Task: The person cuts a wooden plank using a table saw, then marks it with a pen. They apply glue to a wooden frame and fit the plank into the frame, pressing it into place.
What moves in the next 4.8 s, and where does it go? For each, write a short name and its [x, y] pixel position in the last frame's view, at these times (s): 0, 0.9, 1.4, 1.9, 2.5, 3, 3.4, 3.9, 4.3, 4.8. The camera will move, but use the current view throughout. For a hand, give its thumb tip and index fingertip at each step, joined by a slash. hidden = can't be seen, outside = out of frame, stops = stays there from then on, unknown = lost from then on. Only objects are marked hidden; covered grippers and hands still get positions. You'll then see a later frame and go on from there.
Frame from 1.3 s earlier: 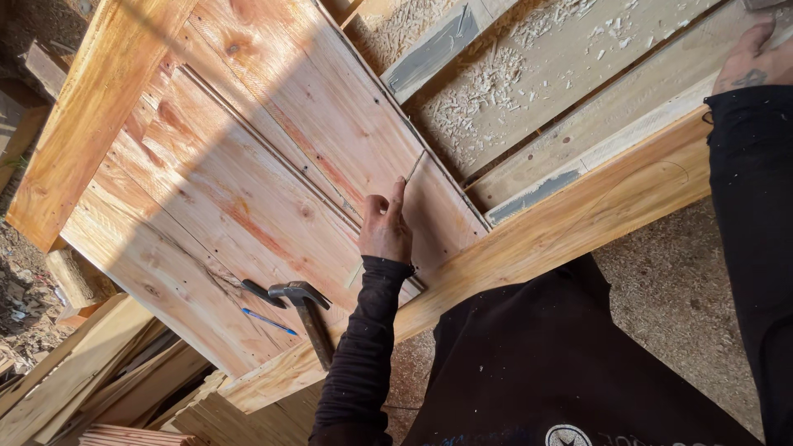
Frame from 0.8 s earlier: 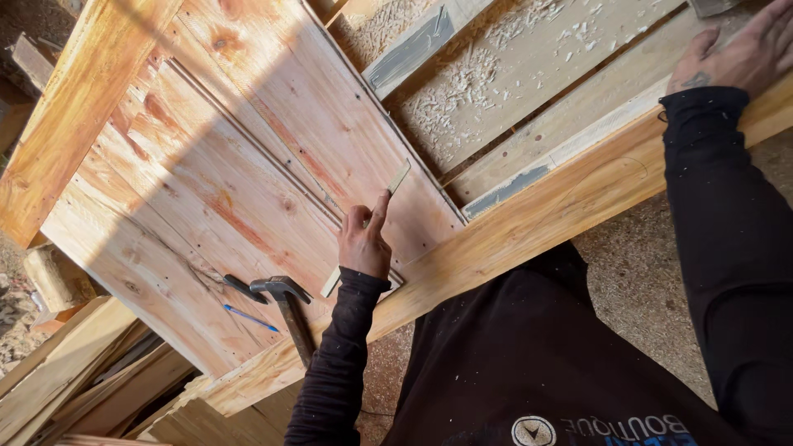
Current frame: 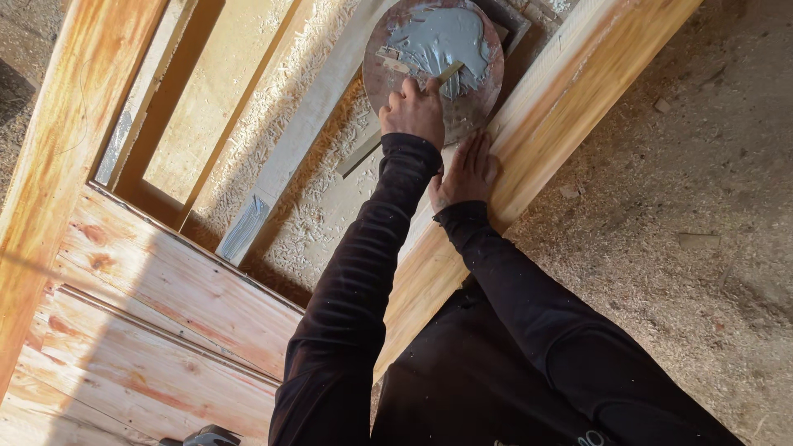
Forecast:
thin wooden glue stick: [400, 118] [256, 344] [248, 377] [81, 282] [138, 223] [166, 221] [187, 239] [244, 274] [280, 297] [331, 330]
left hand: [429, 104]/[432, 85] [268, 342]/[265, 312] [261, 356]/[262, 323] [86, 262]/[75, 236] [139, 215]/[120, 201] [171, 213]/[143, 207] [185, 233]/[151, 226] [248, 270]/[213, 258] [283, 294]/[250, 279] [339, 327]/[302, 312]
right hand: [442, 168]/[473, 131] [468, 136]/[477, 146] unknown

